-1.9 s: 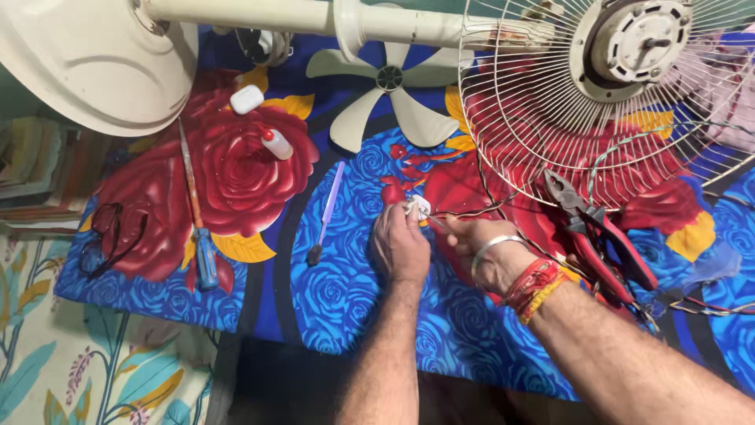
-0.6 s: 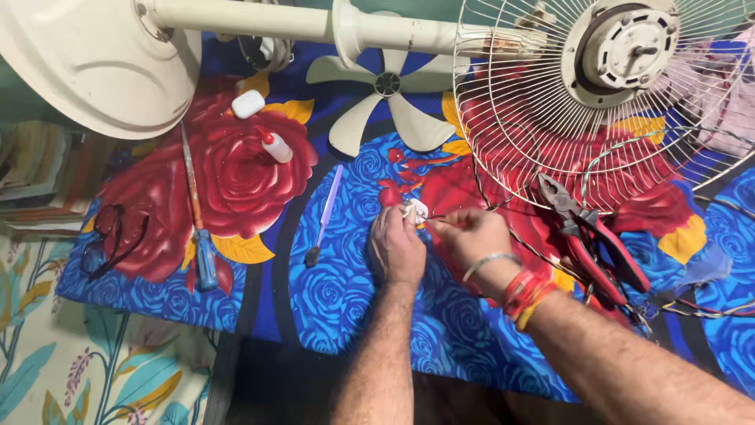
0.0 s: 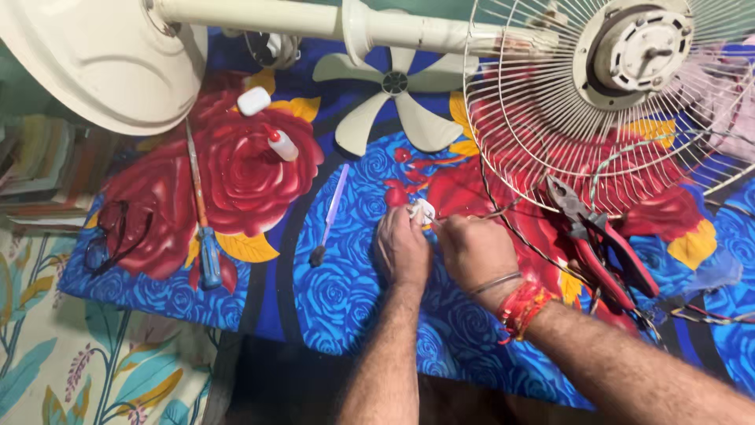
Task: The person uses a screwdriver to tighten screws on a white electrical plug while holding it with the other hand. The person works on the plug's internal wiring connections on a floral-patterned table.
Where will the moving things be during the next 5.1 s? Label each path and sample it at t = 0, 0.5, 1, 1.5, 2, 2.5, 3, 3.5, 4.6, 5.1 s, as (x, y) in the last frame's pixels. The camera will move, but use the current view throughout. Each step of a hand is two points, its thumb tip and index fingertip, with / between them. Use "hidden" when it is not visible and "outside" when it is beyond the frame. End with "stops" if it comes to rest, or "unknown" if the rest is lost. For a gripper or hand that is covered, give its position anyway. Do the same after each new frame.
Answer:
small clear tester screwdriver: (438, 222) (445, 224) (439, 223) (440, 221) (440, 226) (436, 225) (437, 225) (435, 227) (439, 228) (473, 210)
right hand: (439, 229)/(452, 237) (442, 237)/(457, 223) (444, 223)/(453, 236) (445, 233)/(454, 230) (448, 223)/(447, 233) (442, 242)/(446, 233) (450, 222)/(458, 223) (437, 231)/(445, 229) (445, 225)/(439, 227) (466, 223)/(470, 211)

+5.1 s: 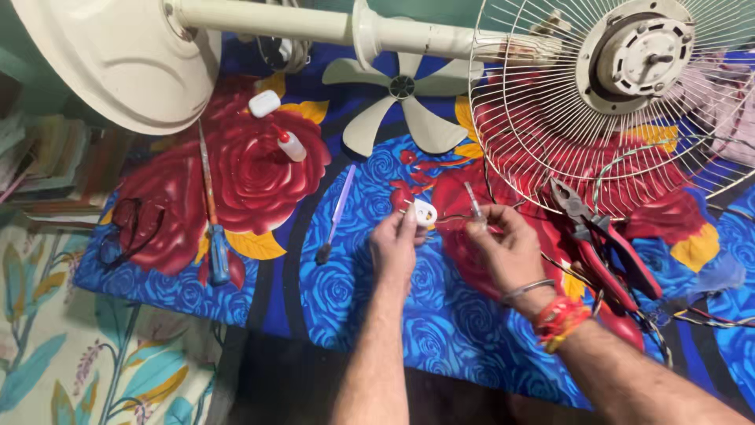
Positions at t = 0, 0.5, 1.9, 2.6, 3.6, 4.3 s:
white electrical plug with twisted cord: (423, 214) (426, 224) (435, 231) stops
small clear tester screwdriver: (477, 210) (459, 212) (461, 220) (456, 222) (470, 225) (461, 228)
left hand: (412, 210)/(422, 216) (413, 225)/(419, 219) (412, 218)/(419, 226) (416, 210)/(418, 218) (412, 230)/(419, 223) (421, 229)/(425, 225)
right hand: (469, 222)/(474, 211) (446, 228)/(452, 225) (442, 230)/(443, 227) (438, 234)/(438, 228) (444, 246)/(442, 218) (443, 239)/(441, 227)

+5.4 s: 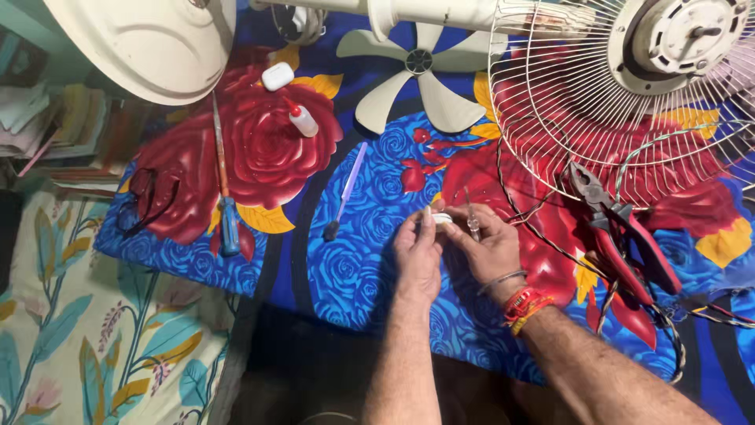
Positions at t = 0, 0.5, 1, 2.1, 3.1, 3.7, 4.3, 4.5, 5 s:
small clear tester screwdriver: (472, 217) (477, 206) (477, 199) (470, 224) (456, 220) (461, 223) (460, 220) (463, 218) (472, 229)
left hand: (424, 215)/(433, 210) (424, 213)/(439, 211) (430, 212)/(442, 209) (433, 213)/(440, 214) (434, 211)/(441, 215) (432, 211)/(443, 213) (438, 214)/(444, 220) (436, 211)/(446, 218) (441, 212)/(448, 214)
right hand: (447, 226)/(450, 210) (452, 217)/(449, 208) (452, 207)/(447, 205) (477, 250)/(466, 231) (466, 251)/(465, 237) (465, 235)/(465, 225) (456, 243)/(469, 235) (462, 229)/(462, 221) (475, 243)/(480, 230)

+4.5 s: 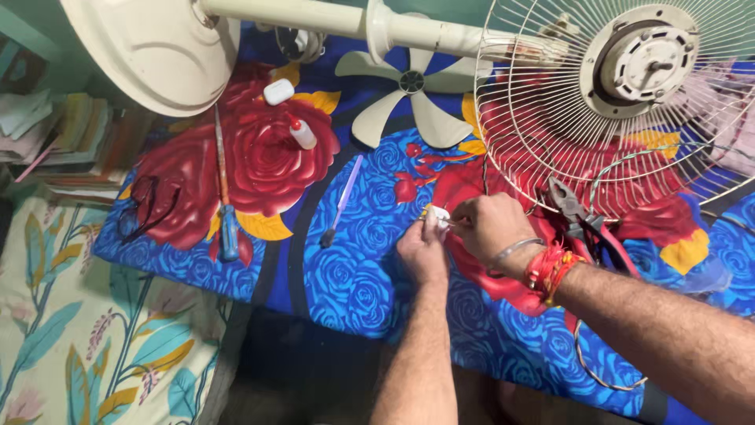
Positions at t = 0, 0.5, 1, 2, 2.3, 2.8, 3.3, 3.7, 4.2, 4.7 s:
white electrical plug with twisted cord: (436, 218) (443, 223) (407, 227) (496, 118) (481, 105) outside (509, 79) (468, 125) (433, 129) (441, 106)
small clear tester screwdriver: (457, 222) (464, 232) (523, 263) (543, 303) stops
left hand: (432, 214)/(441, 221) (436, 214)/(442, 217) (390, 226)/(400, 225) (500, 164)/(495, 160) (490, 147)/(486, 151) outside (497, 77)/(505, 95) (456, 124)/(466, 131) (442, 149)/(437, 131) (439, 126)/(443, 119)
right hand: (457, 227)/(457, 221) (468, 240)/(473, 229) (562, 281)/(566, 260) (526, 99)/(507, 81) (499, 102)/(498, 66) outside (526, 20)/(522, 34) (482, 79)/(479, 87) (419, 115)/(445, 103) (448, 71)/(451, 63)

